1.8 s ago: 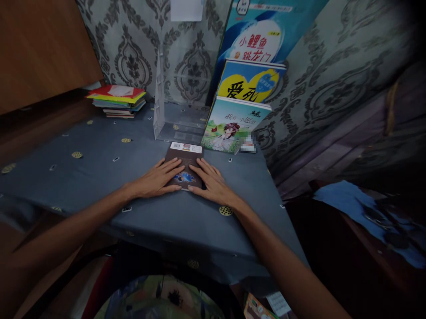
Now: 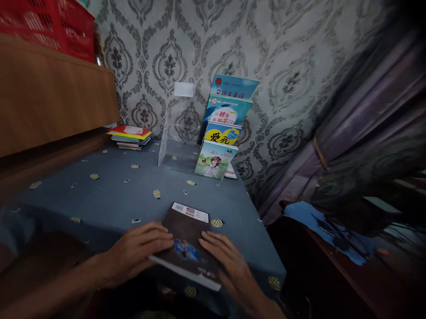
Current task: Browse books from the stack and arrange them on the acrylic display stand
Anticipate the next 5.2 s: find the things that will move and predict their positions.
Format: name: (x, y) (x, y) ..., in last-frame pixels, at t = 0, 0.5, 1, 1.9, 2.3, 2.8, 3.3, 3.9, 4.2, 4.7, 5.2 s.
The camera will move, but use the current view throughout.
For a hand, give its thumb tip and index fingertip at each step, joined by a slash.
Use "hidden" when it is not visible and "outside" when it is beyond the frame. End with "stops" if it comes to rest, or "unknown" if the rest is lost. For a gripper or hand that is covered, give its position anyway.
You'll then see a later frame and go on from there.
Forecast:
dark blue book with gold title: (187, 243) (199, 213) (201, 193) (190, 204) stops
left hand: (158, 254)/(176, 241) (169, 228)/(180, 194) (180, 193)/(187, 193) (179, 185)/(180, 181) (183, 188)/(184, 186) (182, 189)/(183, 184) (183, 191)/(184, 184) (190, 231)/(194, 210) (190, 232)/(194, 210) (190, 226)/(193, 209) (182, 209)/(180, 194)
right hand: (213, 259)/(196, 240) (215, 225)/(207, 220) (217, 197)/(219, 212) (200, 186)/(206, 199) (194, 190)/(190, 187) (197, 191)/(193, 186) (197, 191)/(197, 186) (198, 194)/(197, 187) (197, 218)/(195, 205) (198, 220)/(196, 206) (199, 221)/(196, 207)

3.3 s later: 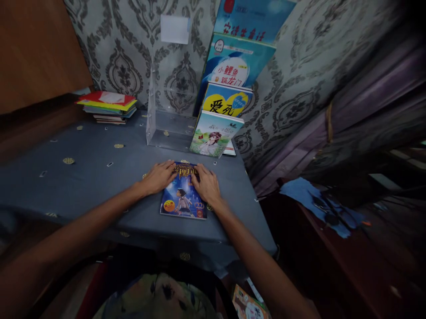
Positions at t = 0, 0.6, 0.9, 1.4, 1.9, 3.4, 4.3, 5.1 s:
dark blue book with gold title: (184, 190) (184, 188) (184, 188) (184, 188) (183, 189) (189, 183) (211, 144) (226, 113)
left hand: (176, 174)/(177, 166) (184, 218)/(189, 194) (184, 219)/(189, 194) (184, 214)/(188, 194) (175, 195)/(173, 178) (181, 170)/(181, 164) (202, 138)/(202, 131) (209, 113)/(211, 105)
right hand: (192, 173)/(192, 167) (193, 177)/(192, 168) (191, 204)/(190, 189) (193, 205)/(190, 190) (193, 207)/(191, 191) (204, 178)/(204, 177) (225, 143)/(224, 147) (237, 117)/(235, 117)

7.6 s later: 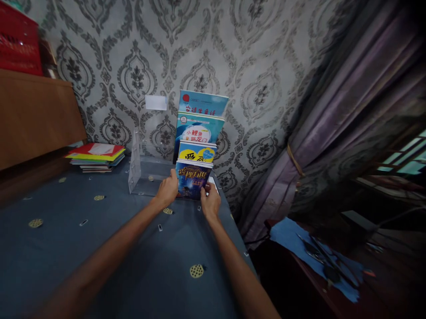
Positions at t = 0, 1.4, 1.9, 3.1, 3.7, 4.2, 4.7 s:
left hand: (177, 184)/(176, 177) (176, 186)/(176, 173) (176, 181)/(176, 174) (178, 172)/(180, 160) (177, 171)/(183, 160) (165, 179)/(171, 166) (170, 193)/(175, 180)
right hand: (203, 188)/(204, 183) (204, 187)/(208, 175) (204, 185)/(207, 175) (207, 173)/(213, 163) (196, 175)/(195, 163) (201, 182)/(209, 166) (200, 196)/(207, 186)

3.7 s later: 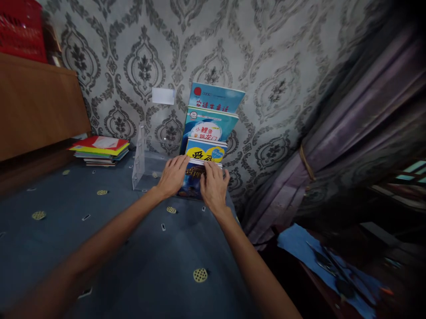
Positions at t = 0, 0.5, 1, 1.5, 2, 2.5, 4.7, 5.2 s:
left hand: (183, 169)/(189, 158) (170, 177)/(176, 164) (174, 191)/(180, 178) (176, 191)/(183, 176) (176, 191)/(182, 175) (179, 183)/(180, 166) (102, 149)/(103, 147) (116, 149)/(123, 145)
right hand: (203, 174)/(202, 162) (208, 182)/(218, 166) (205, 196)/(213, 186) (203, 197)/(209, 188) (203, 198)/(210, 188) (212, 183)/(221, 174) (113, 240)/(106, 241) unknown

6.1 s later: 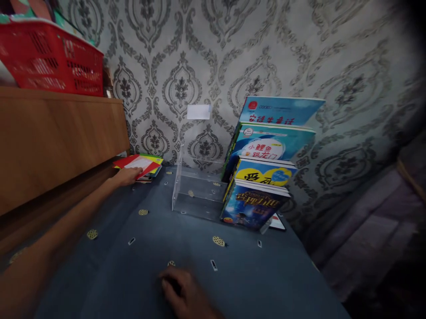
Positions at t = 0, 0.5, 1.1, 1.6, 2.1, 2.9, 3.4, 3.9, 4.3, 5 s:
thin red and pink book: (138, 165) (135, 167) (127, 197) (127, 211) (126, 217) (132, 257) (150, 292) outside outside (195, 310)
left hand: (138, 179)/(144, 173) (141, 180)/(145, 175) (117, 221)/(135, 210) (130, 205)/(132, 196) (130, 213)/(130, 204) (136, 253)/(139, 233) (156, 278)/(159, 252) (192, 302)/(203, 280) (193, 269)/(199, 258) (192, 256)/(194, 238)
right hand: (162, 282)/(156, 279) (162, 281)/(154, 280) (161, 282)/(152, 283) (160, 283)/(151, 283) (159, 284)/(149, 285) (163, 278)/(155, 274) (168, 277)/(159, 272) (179, 269)/(172, 266) (191, 261)/(186, 243) (217, 274)/(215, 253)

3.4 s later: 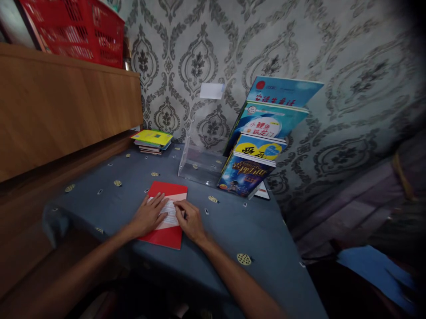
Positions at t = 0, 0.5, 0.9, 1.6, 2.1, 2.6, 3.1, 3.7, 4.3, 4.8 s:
thin red and pink book: (164, 214) (194, 232) (193, 233) (192, 231) (196, 231) (200, 233) (198, 233) (198, 233) (196, 232) (194, 230)
left hand: (166, 213)/(169, 200) (191, 227)/(199, 217) (194, 211)/(198, 206) (193, 204)/(196, 195) (194, 204)/(196, 196) (201, 203)/(201, 197) (201, 204)/(202, 197) (201, 204)/(202, 197) (201, 204)/(203, 199) (191, 201)/(190, 195)
right hand: (176, 207)/(170, 205) (184, 205)/(179, 205) (192, 203)/(190, 194) (211, 214)/(211, 204) (213, 211)/(211, 200) (215, 210)/(214, 198) (218, 211)/(215, 205) (219, 248)/(215, 234) (210, 293)/(210, 257) (213, 269)/(208, 245)

